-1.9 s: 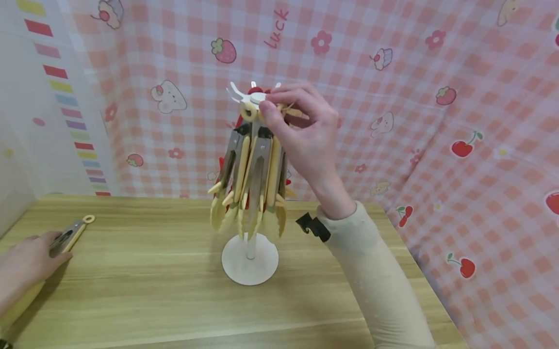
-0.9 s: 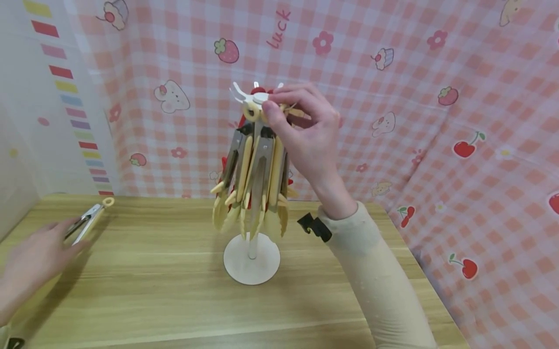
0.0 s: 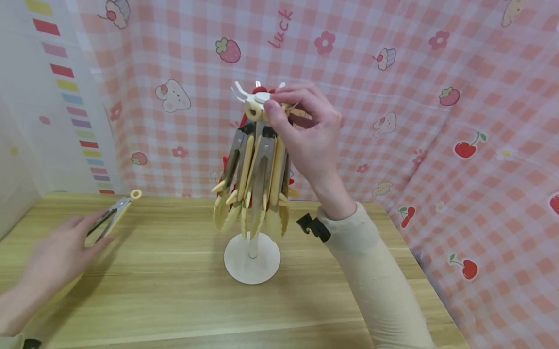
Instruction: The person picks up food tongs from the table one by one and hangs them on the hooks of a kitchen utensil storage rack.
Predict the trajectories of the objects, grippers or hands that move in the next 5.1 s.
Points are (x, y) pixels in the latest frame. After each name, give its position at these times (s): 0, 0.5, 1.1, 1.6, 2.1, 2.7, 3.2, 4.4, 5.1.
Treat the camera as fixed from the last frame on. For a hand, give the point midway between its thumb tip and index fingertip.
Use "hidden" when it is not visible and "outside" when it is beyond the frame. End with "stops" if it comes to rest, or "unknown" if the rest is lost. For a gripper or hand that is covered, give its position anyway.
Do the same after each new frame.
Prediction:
yellow and steel food tongs: (92, 239) (104, 236) (115, 228) (126, 222) (137, 217) (148, 212) (154, 210) (169, 200) (177, 186)
left hand: (119, 221) (127, 219) (136, 213) (146, 209) (156, 205) (165, 201) (169, 198) (183, 190) (189, 178)

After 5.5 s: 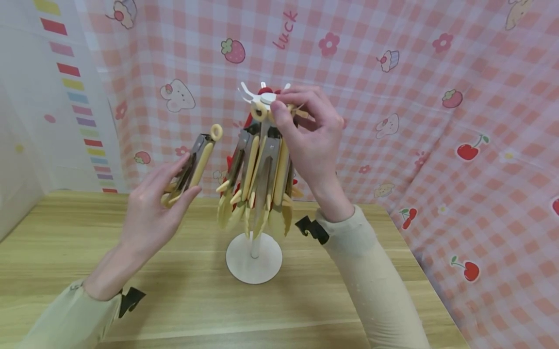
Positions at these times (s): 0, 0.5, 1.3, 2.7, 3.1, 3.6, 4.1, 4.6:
yellow and steel food tongs: (187, 180) (191, 172) (196, 156) (204, 140) (208, 139) (211, 142) (215, 145) (218, 150)
left hand: (197, 172) (201, 166) (206, 153) (213, 138) (216, 137) (219, 139) (222, 140) (223, 142)

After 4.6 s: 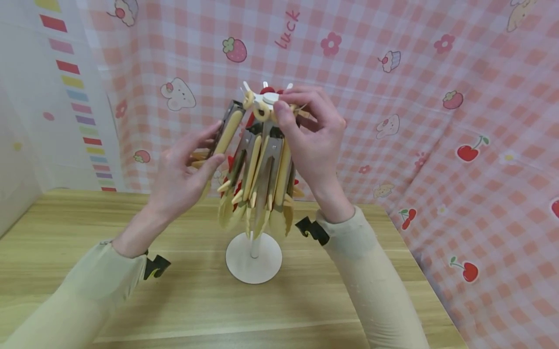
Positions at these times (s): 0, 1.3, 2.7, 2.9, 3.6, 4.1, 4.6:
yellow and steel food tongs: (219, 149) (227, 161) (230, 163) (230, 163) (229, 164) (230, 164) hidden
left hand: (224, 142) (230, 152) (229, 154) stops

